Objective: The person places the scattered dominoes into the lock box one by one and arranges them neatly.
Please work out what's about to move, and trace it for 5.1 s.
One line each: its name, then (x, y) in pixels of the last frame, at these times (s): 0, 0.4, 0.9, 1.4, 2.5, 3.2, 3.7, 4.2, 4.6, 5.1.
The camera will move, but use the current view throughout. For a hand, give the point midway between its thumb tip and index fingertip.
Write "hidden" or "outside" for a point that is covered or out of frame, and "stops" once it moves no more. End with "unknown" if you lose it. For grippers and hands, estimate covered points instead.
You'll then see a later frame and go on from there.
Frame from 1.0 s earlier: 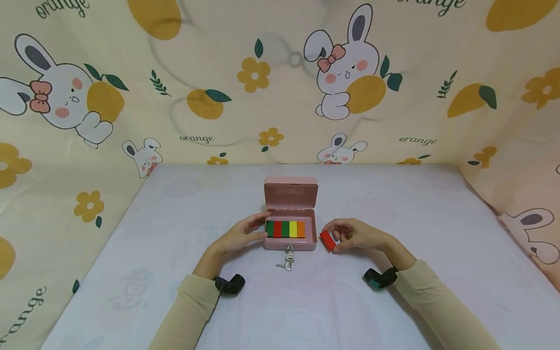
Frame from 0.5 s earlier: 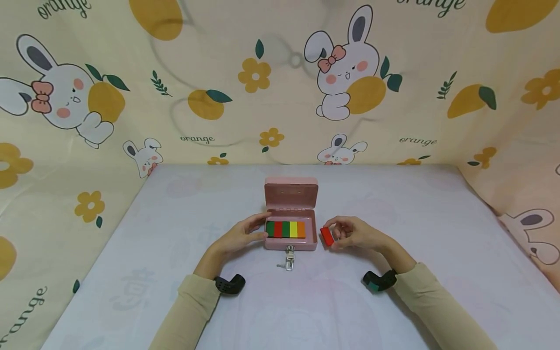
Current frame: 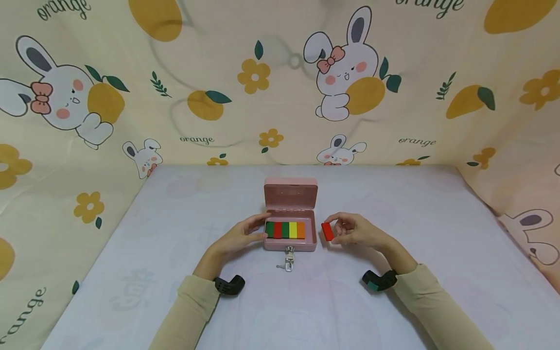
red domino: (327, 231) (326, 229) (322, 227) (318, 225) (309, 226) stops
right hand: (334, 233) (332, 231) (328, 229) (324, 227) (315, 227) stops

